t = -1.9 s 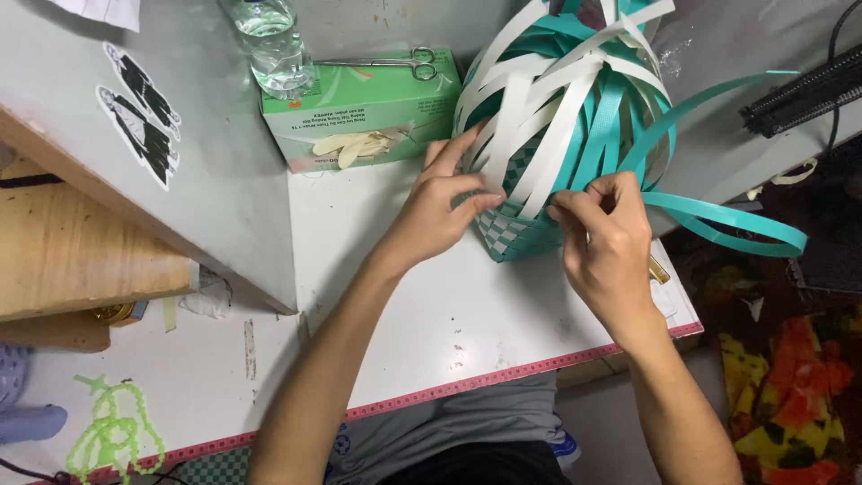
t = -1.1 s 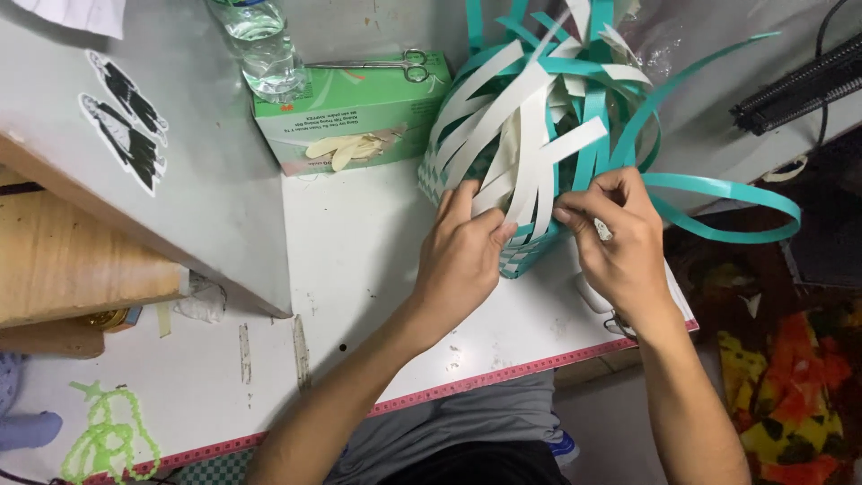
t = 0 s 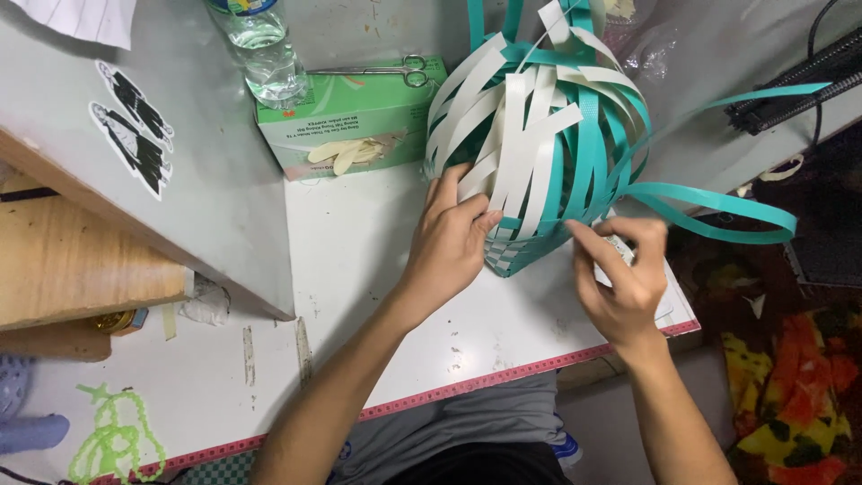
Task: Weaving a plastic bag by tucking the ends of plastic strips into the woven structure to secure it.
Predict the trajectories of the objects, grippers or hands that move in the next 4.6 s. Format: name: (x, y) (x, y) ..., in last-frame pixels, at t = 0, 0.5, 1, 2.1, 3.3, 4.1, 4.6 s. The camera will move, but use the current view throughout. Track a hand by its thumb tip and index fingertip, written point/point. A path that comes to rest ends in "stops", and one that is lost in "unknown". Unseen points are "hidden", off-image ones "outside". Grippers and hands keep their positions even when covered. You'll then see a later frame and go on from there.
left hand: (498, 210)/(484, 228) (495, 208)/(479, 227) (492, 206)/(477, 226) (492, 204)/(475, 226) (493, 205)/(478, 224) (495, 209)/(479, 225) (521, 239)/(503, 252)
right hand: (583, 232)/(571, 225) (622, 229)/(614, 216) (555, 255)/(537, 240) (559, 255)/(554, 222) (543, 261)/(528, 233) (524, 263)/(506, 233) (531, 250)/(536, 220)

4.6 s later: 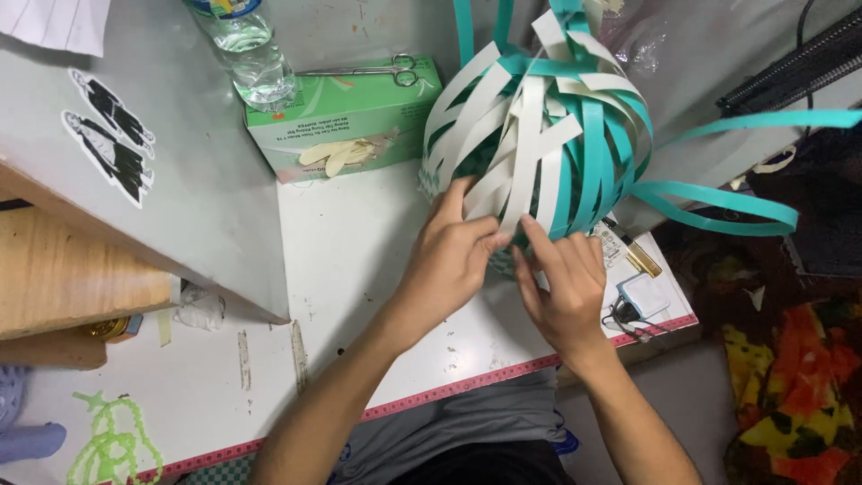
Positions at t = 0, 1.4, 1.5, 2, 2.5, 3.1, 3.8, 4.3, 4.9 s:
teal and white woven plastic-strip bag: (535, 154) (529, 159) (531, 161) (530, 161) (531, 158) (529, 157) (520, 157) (522, 162) (525, 187)
left hand: (510, 235)/(492, 248) (469, 246)/(461, 244) (463, 255)/(457, 257) (453, 235)/(461, 242) (451, 224)/(475, 232) (449, 228)/(452, 230) (410, 212)/(410, 217) (410, 218)/(407, 220) (455, 287)/(454, 282)
right hand: (520, 245)/(524, 215) (517, 238)/(519, 243) (518, 238)/(517, 242) (525, 236)/(524, 243) (520, 243)/(515, 251) (515, 237)/(515, 228) (680, 220)/(674, 219) (811, 231)/(812, 239) (485, 294)/(469, 283)

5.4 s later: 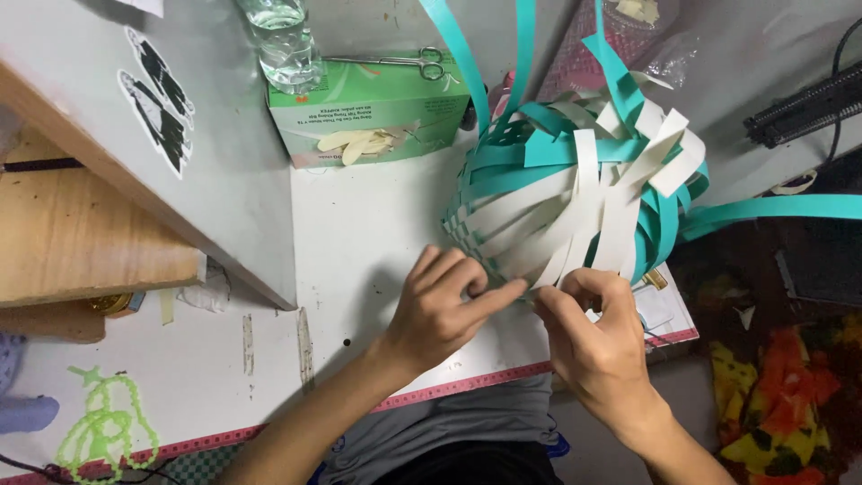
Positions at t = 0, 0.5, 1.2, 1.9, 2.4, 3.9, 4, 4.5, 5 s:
teal and white woven plastic-strip bag: (571, 199) (586, 201) (583, 195) (589, 201) (590, 201) (591, 193) (592, 196) (588, 193) (575, 186)
left hand: (490, 269)/(518, 278) (532, 289)/(530, 283) (515, 275)/(526, 269) (516, 275)/(510, 274) (506, 269)/(515, 274) (497, 255)/(503, 249) (503, 264)/(504, 246) (479, 240)/(471, 237) (473, 204)/(465, 209)
right hand: (548, 294)/(547, 289) (573, 295)/(575, 291) (559, 280)/(562, 282) (631, 273)/(642, 273) (613, 275)/(626, 280) (666, 264)/(663, 259) (714, 249)/(718, 237) (705, 241)/(708, 250) (677, 244)/(693, 231)

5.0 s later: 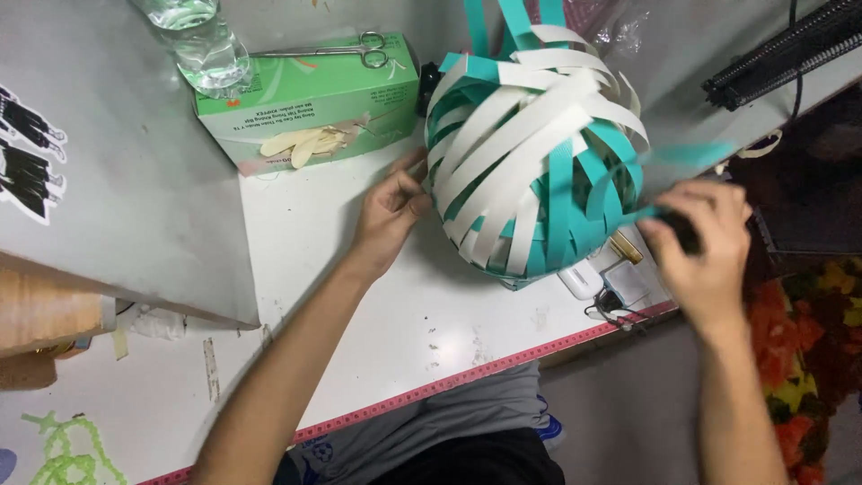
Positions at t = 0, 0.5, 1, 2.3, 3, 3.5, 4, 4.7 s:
teal and white woven plastic-strip bag: (532, 167) (540, 187) (538, 187) (469, 186) (302, 162) (311, 158) stops
left hand: (427, 197)/(421, 202) (423, 240)/(422, 232) (415, 222)/(434, 217) (394, 270)/(386, 265) (297, 297)/(293, 305) (248, 350)/(246, 366) (218, 362)/(222, 384) (218, 351)/(216, 361)
right hand: (642, 218)/(658, 204) (701, 223)/(680, 221) (698, 222)/(678, 224) (490, 290)/(559, 199) (362, 272)/(429, 146) (388, 244)/(425, 136) (400, 234)/(409, 145) (402, 226)/(423, 163)

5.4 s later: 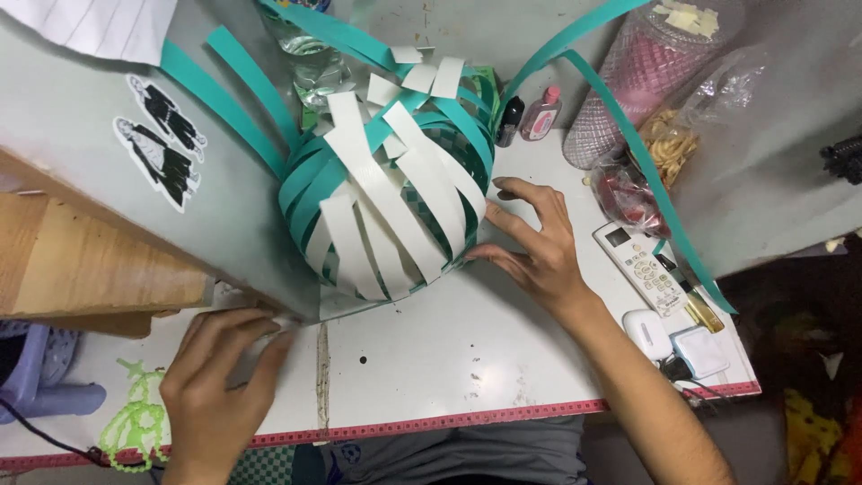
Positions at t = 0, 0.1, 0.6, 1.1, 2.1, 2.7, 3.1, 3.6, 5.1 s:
teal and white woven plastic-strip bag: (388, 186) (389, 187) (389, 178) (387, 172) (396, 177) (399, 169) (396, 167) stops
left hand: (287, 329)/(278, 324) (318, 328)/(289, 328) (383, 281)/(374, 280) (379, 269)/(378, 268) (394, 282)/(379, 266) (415, 303)/(431, 330) (394, 277)/(374, 254) (372, 270)/(374, 261) (381, 248)/(365, 248)
right hand: (467, 254)/(486, 206) (465, 256)/(487, 204) (466, 252)/(491, 187) (397, 279)/(385, 265) (450, 271)/(456, 278) (450, 252)/(457, 262) (429, 256)/(434, 263) (432, 251)/(437, 257) (492, 222)/(483, 199)

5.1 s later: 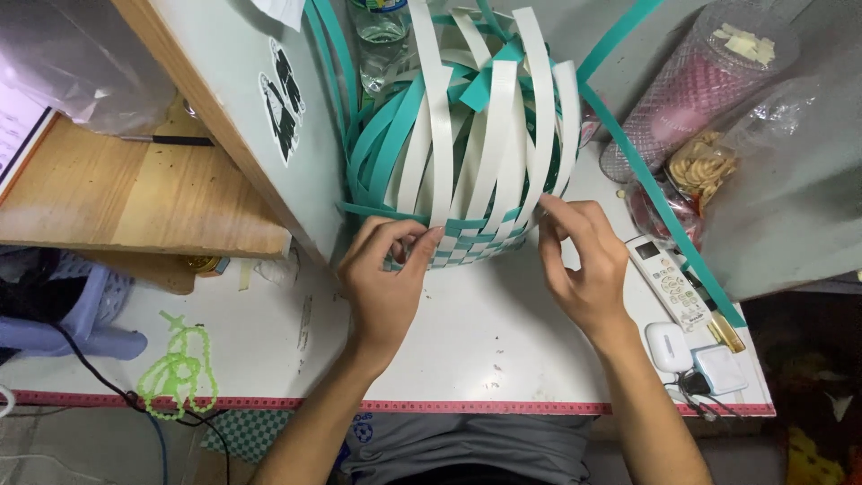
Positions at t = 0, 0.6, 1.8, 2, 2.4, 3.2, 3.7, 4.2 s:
left hand: (439, 232)/(425, 230) (434, 228)/(420, 228) (426, 228)/(417, 236) (437, 220)/(438, 221) (458, 231)/(452, 225) (427, 235)/(412, 211) (418, 220)/(413, 207) (413, 220)/(419, 208)
right hand: (546, 219)/(542, 195) (533, 217)/(528, 214) (506, 235)/(495, 246) (496, 241)/(489, 247) (491, 236)/(485, 243) (476, 221)/(470, 223) (484, 232)/(469, 218) (444, 213)/(433, 208)

